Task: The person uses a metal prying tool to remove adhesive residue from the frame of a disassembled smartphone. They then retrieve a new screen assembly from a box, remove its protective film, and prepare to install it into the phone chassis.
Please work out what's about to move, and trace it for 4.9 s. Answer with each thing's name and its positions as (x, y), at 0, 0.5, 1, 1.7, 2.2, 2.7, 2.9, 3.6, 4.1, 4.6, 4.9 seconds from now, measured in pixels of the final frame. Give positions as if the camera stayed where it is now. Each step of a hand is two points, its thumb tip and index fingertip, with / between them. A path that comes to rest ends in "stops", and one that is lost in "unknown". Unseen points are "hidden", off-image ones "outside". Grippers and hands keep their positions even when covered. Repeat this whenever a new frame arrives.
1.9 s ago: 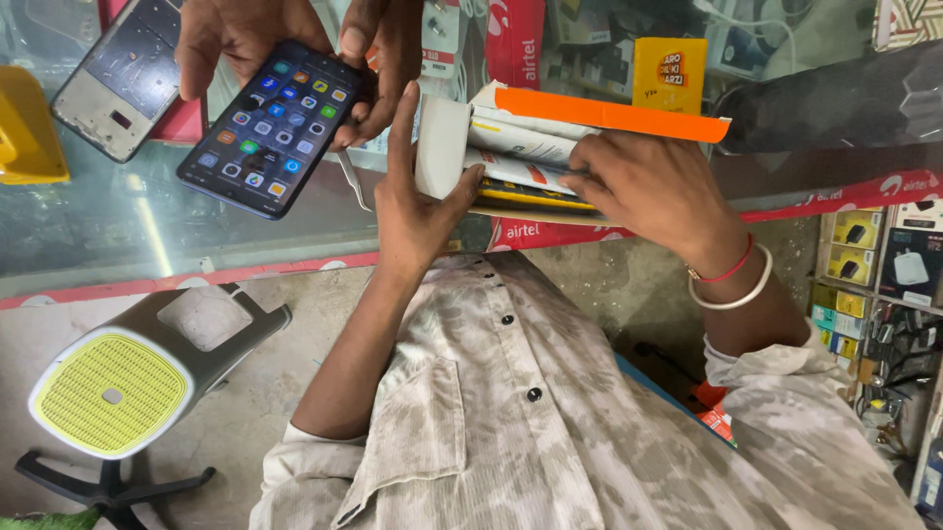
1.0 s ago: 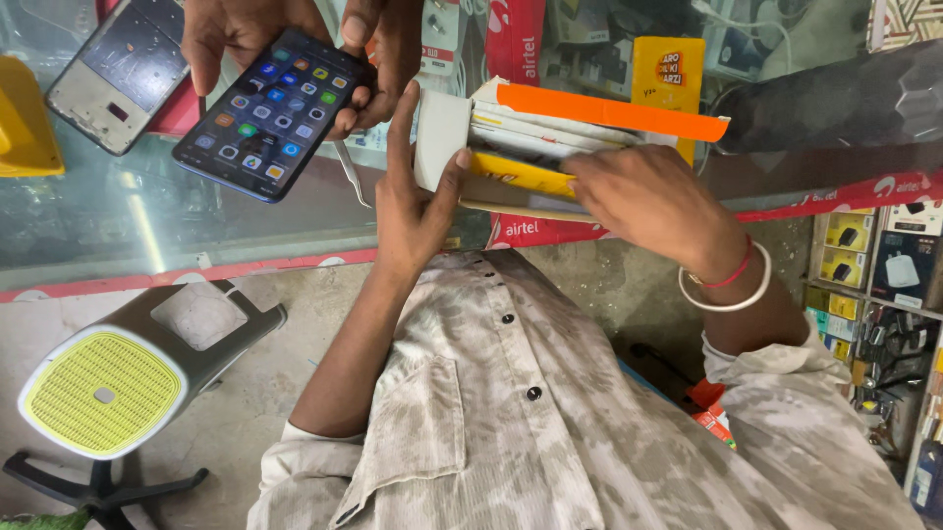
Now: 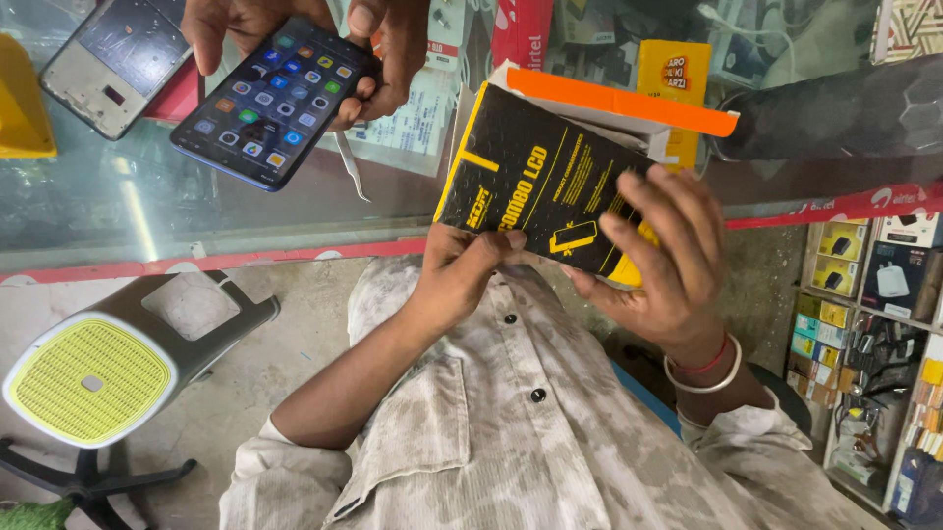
orange and white combo box: (589, 125) (589, 125) (589, 125) (589, 125) (589, 125) (589, 125) (589, 125) (586, 162) (583, 157) (562, 178) (561, 178)
yellow and black LCD sleeve: (545, 184) (571, 214) (681, 196) (817, 157) (845, 153) (801, 177) (621, 239) (585, 189) (576, 186) hidden hidden
green-backed replacement screen: hidden hidden (490, 195) (549, 285) (551, 278) (543, 288) (490, 314) hidden hidden hidden hidden
left hand: (515, 240)/(523, 202) (474, 221)/(491, 145) (435, 207)/(430, 131) (496, 401)/(508, 392) (494, 400)/(504, 396) (502, 404)/(509, 399) (524, 375)/(530, 372) (505, 202)/(475, 129) (506, 218)/(503, 158) (496, 213)/(486, 154) (498, 229)/(480, 158)
right hand: (568, 269)/(607, 215) (606, 277)/(622, 190) (723, 249)/(782, 138) (861, 132)/(925, 139) (882, 132)/outside (822, 161)/(869, 165) (702, 217)/(739, 211) (628, 217)/(643, 195) (681, 162)/(702, 135) (591, 241)/(614, 178) (583, 246)/(605, 185)

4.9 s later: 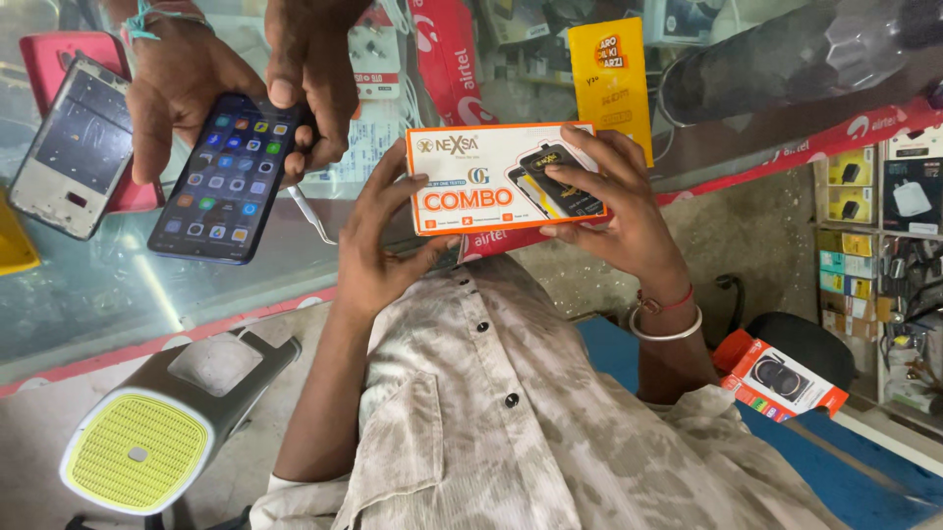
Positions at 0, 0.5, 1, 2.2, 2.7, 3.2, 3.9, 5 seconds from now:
orange and white combo box: (508, 178) (502, 185) (576, 293) (775, 432) (841, 429) (905, 377) outside hidden
left hand: (456, 241)/(419, 179) (441, 237)/(437, 208) (437, 293)/(440, 208) (713, 366)/(689, 332) (719, 363)/(694, 336) (705, 359)/(671, 346) (676, 363)/(655, 354) (619, 385)/(601, 371)
right hand: (546, 239)/(552, 176) (541, 240)/(545, 193) (581, 365)/(634, 300) (750, 459)/(799, 455) (819, 439)/(852, 469) (877, 383)/(934, 411) outside (693, 420)/(684, 393)

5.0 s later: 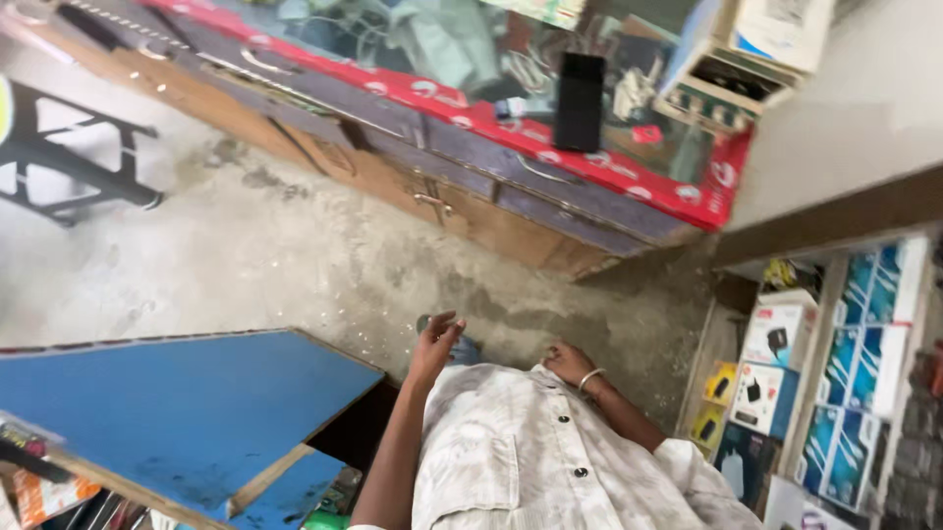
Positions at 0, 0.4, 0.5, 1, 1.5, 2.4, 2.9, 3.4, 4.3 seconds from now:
yellow and black LCD sleeve: (263, 214) (263, 214) (263, 214) (263, 214) outside outside outside outside outside
left hand: (460, 323)/(454, 313) (399, 354)/(391, 343) (383, 356)/(375, 345) (320, 318)/(316, 316) (162, 226)/(165, 225) outside outside outside outside
right hand: (507, 347)/(517, 326) (495, 399)/(490, 371) (482, 392)/(474, 365) (375, 146)/(381, 135) (332, 16)/outside (44, 0)/outside outside outside outside

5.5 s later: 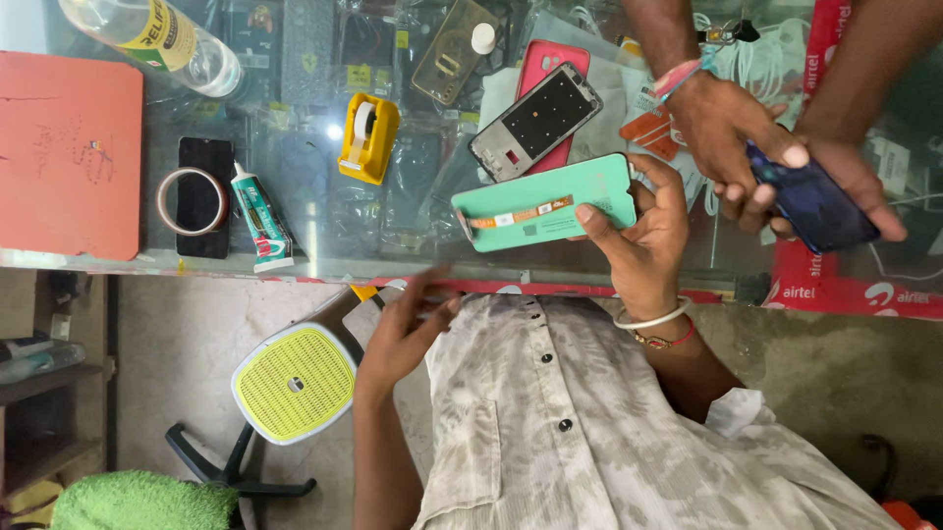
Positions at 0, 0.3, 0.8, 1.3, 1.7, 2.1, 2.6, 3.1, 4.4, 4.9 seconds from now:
green-backed replacement screen: (545, 203) (563, 220) (570, 282) (599, 286) (606, 290) (599, 297) (599, 300) (512, 276) (587, 212) (582, 220)
left hand: (452, 308)/(443, 271) (499, 216)/(462, 174) (533, 203)/(538, 194) (567, 201)/(569, 186) (581, 207)/(584, 188) (550, 207)/(551, 193) (547, 211)/(545, 185) (470, 218)/(462, 186) (580, 238)/(585, 215) (582, 245)/(590, 210)
right hand: (582, 214)/(621, 159) (598, 249)/(639, 198) (631, 245)/(714, 189) (607, 188)/(724, 121) (617, 192)/(750, 133) (599, 201)/(738, 95) (590, 231)/(696, 128) (626, 245)/(656, 159) (641, 224)/(615, 218) (616, 230)/(596, 218)

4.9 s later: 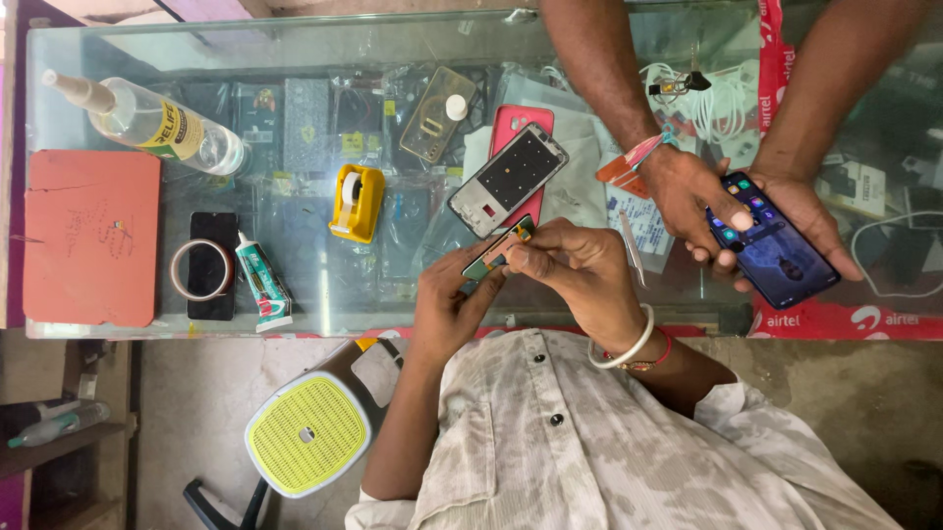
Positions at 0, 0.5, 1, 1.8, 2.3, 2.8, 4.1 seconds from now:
green-backed replacement screen: (498, 249) (497, 250) (501, 256) (496, 286) (523, 264) (534, 239) (607, 251)
left hand: (507, 271)/(507, 240) (504, 273)/(499, 237) (511, 282)/(506, 252) (458, 235)/(470, 259) (461, 231)/(497, 226) (437, 243)/(477, 230) (483, 190)/(460, 161)
right hand: (522, 254)/(508, 246) (516, 254)/(505, 249) (510, 246)/(541, 246) (491, 264)/(479, 244) (482, 311)/(506, 215) (521, 286)/(552, 203) (564, 299)/(612, 214)

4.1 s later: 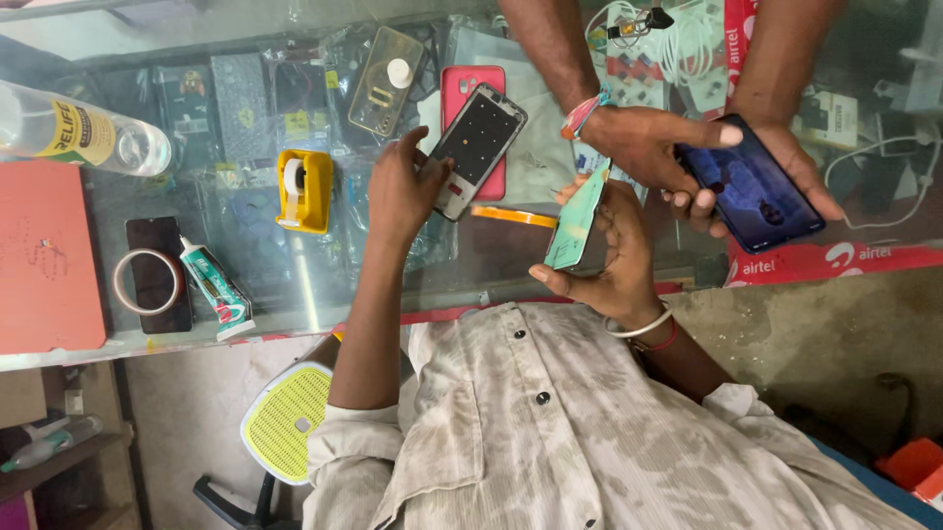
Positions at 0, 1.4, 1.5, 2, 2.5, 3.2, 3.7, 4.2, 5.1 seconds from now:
green-backed replacement screen: (579, 219) (527, 208) (506, 203) (477, 187) (476, 191) (471, 204) (423, 221) (400, 235) hidden
disassembled phone chassis: (474, 150) (449, 187) (450, 181) (467, 193) (467, 196) (462, 210) (410, 216) (389, 226) (372, 230)
left hand: (449, 161)/(421, 130) (420, 221)/(434, 176) (424, 223)/(447, 179) (459, 230)/(457, 183) (475, 228)/(465, 186) (458, 222)/(450, 202) (367, 248)/(366, 220) (355, 254)/(358, 219) (365, 224)/(399, 180)
right hand: (538, 273)/(582, 179) (503, 258)/(548, 179) (494, 252)/(536, 174) (476, 244)/(509, 165) (477, 242)/(507, 164) (478, 252)/(509, 164) (531, 248)/(531, 205) (517, 257)/(520, 227) (455, 300)/(438, 292)

